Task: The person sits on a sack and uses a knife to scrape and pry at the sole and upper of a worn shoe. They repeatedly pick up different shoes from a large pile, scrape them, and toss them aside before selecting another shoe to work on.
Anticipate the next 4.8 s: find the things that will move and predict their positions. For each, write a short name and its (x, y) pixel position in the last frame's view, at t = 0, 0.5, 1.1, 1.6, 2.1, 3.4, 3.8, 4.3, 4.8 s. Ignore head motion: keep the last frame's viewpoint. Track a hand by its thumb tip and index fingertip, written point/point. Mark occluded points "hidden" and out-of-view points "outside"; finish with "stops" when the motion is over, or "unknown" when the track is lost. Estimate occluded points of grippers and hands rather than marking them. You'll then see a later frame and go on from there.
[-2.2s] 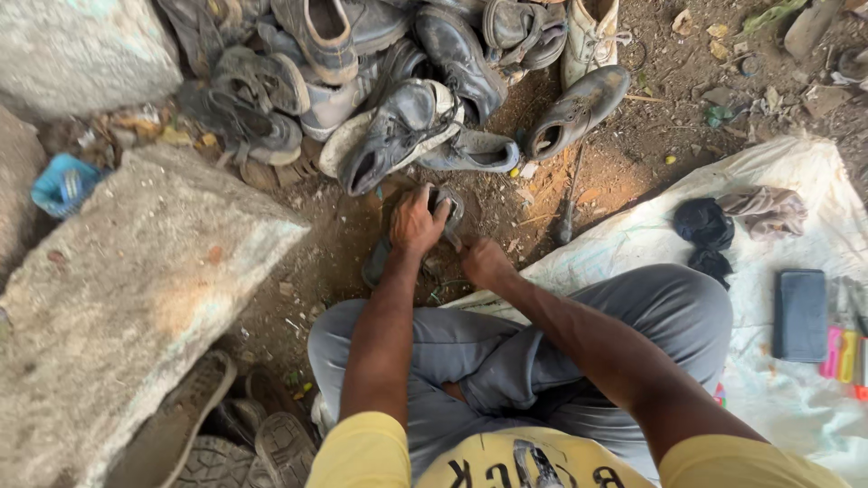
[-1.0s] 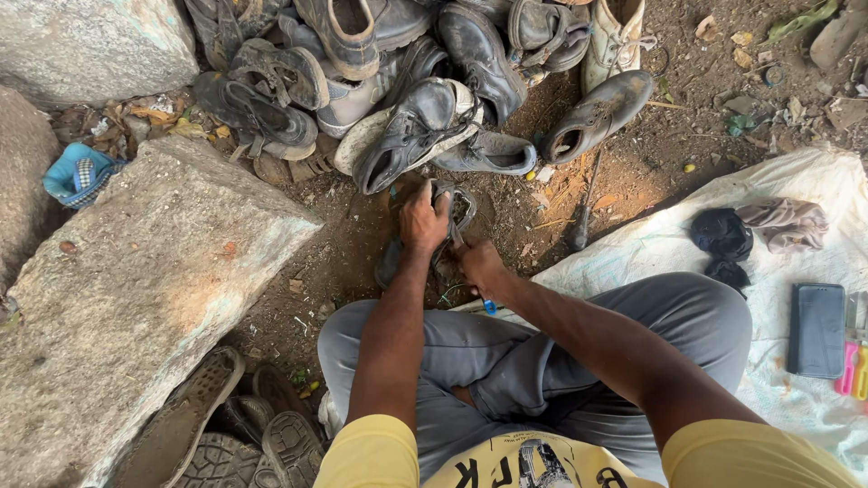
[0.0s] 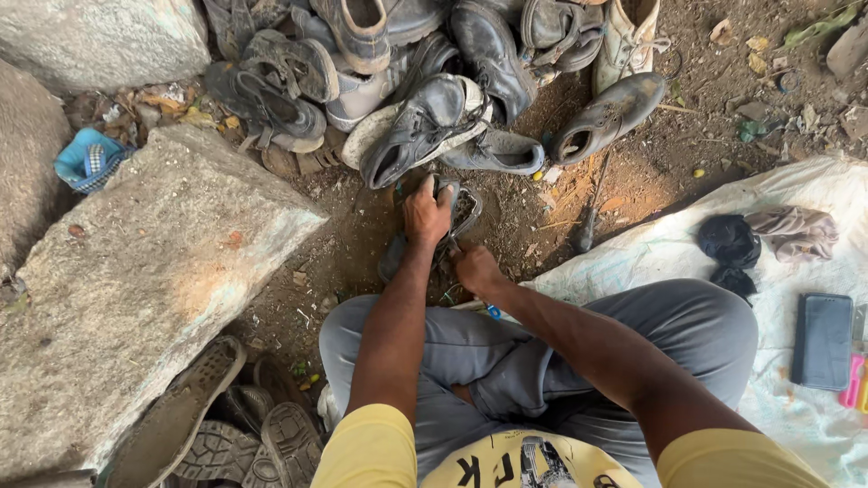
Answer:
worn black shoe (upper): (431, 225) (436, 213) (438, 225) (438, 229) (441, 229) (447, 235) (444, 234) (451, 239) (446, 228)
dark worn shoe sole: (448, 225) (449, 216) (449, 227) (447, 230) (451, 228) (458, 232) (457, 230) (463, 236) (458, 225)
knife with blue-tipped handle: (471, 272) (481, 302) (495, 242) (472, 238) (474, 245) (495, 282) (496, 303) (500, 314) (488, 301)
left hand: (449, 187)/(431, 175) (447, 180)/(419, 172) (437, 204)/(407, 192) (436, 204)/(407, 192) (434, 202)/(409, 191) (433, 203)/(416, 192) (432, 201)/(419, 189) (441, 201)/(424, 188) (436, 197)/(417, 187)
right hand: (451, 251)/(459, 255) (457, 289)/(455, 281) (494, 240)/(496, 246) (464, 230)/(469, 231) (473, 243)/(477, 244) (470, 267)/(474, 274) (468, 280)/(472, 287) (465, 290)/(473, 304) (460, 282)/(463, 294)

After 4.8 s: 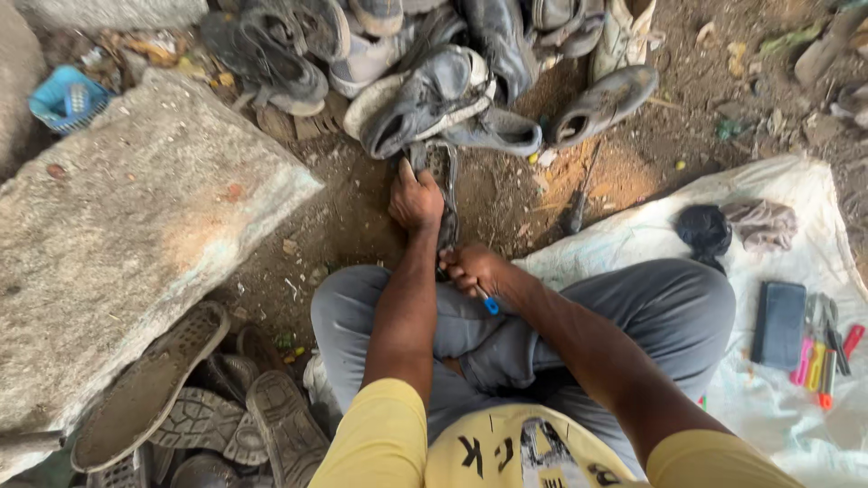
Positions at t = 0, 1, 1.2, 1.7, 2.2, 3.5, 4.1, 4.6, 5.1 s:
worn black shoe (upper): (431, 206) (447, 199) (449, 201) (444, 194) (440, 194) (438, 205) stops
knife with blue-tipped handle: (471, 278) (497, 244) (499, 249) (500, 269) (509, 260) (500, 211) (498, 206) (520, 186) (506, 214)
left hand: (423, 174)/(405, 163) (492, 196)/(479, 188) (489, 195)/(477, 196) (480, 177)/(468, 182) (475, 171)/(463, 182) (474, 211)/(445, 161) (468, 190)/(445, 169) (464, 175)/(445, 171) (466, 173)/(447, 170)
right hand: (444, 259)/(446, 270) (490, 237)/(498, 244) (494, 247)/(499, 251) (489, 241)/(493, 247) (488, 230)/(486, 240) (496, 210)/(498, 213) (502, 204)/(499, 213) (499, 187)/(503, 195) (498, 209)/(498, 218)

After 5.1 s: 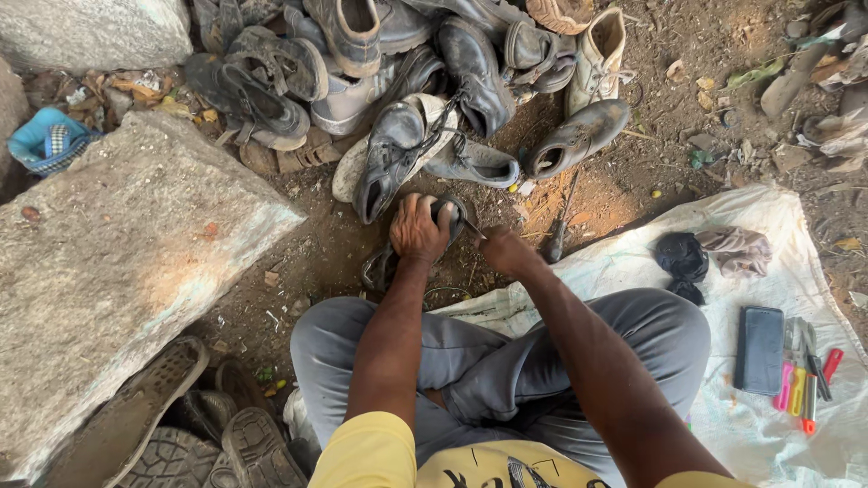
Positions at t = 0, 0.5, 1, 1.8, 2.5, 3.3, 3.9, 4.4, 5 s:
worn black shoe (upper): (420, 237) (421, 232) (419, 230) (421, 233) (421, 231) (419, 231) (416, 241) (400, 281) (365, 255)
dark worn shoe sole: (426, 241) (427, 237) (426, 235) (436, 234) (434, 231) (433, 228) (430, 245) (454, 233) (497, 215)
knife with blue-tipped handle: (491, 241) (479, 237) (479, 276) (473, 277) (479, 252) (473, 258) (513, 263) (518, 247) (518, 247)
left hand: (451, 202)/(432, 198) (454, 202)/(432, 198) (459, 203)/(431, 200) (431, 189)/(423, 195) (418, 193)/(419, 197) (412, 189)/(417, 196) (456, 212)/(428, 211) (438, 244)/(423, 261) (349, 216)/(330, 222)
right hand: (483, 237)/(483, 244) (469, 235)/(470, 242) (458, 253)/(460, 270) (451, 251)/(451, 269) (472, 249)/(475, 256) (450, 241)/(458, 260) (493, 263)/(496, 265) (467, 192)/(472, 196) (534, 186)/(536, 182)

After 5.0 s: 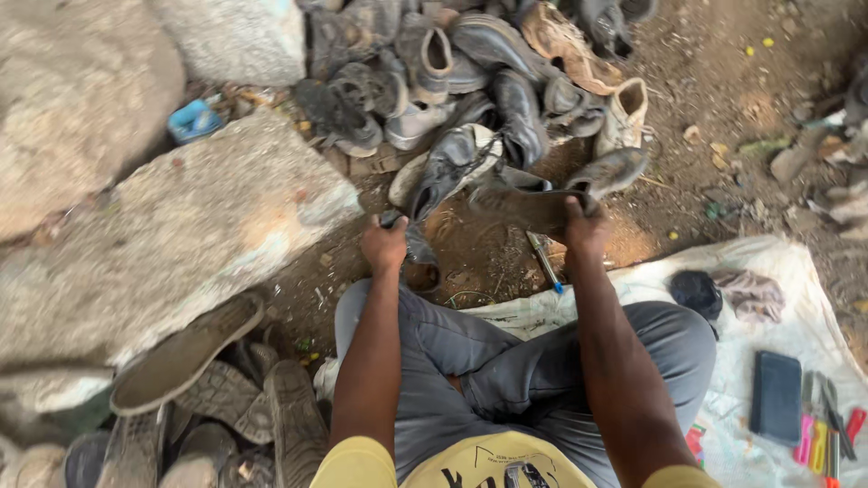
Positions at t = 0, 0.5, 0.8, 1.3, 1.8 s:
worn black shoe (upper): (412, 251) (427, 246) (452, 252) hidden hidden
dark worn shoe sole: (532, 210) outside hidden hidden hidden
left hand: (404, 215)/(387, 220) (403, 213)/(396, 213) (420, 215)/(431, 222) (451, 227)/(445, 236) (399, 223)/(388, 220)
right hand: (565, 199)/(567, 198) (432, 267)/(448, 235) (490, 262)/(493, 252) (760, 208)/(769, 203) (715, 350)/(725, 299)

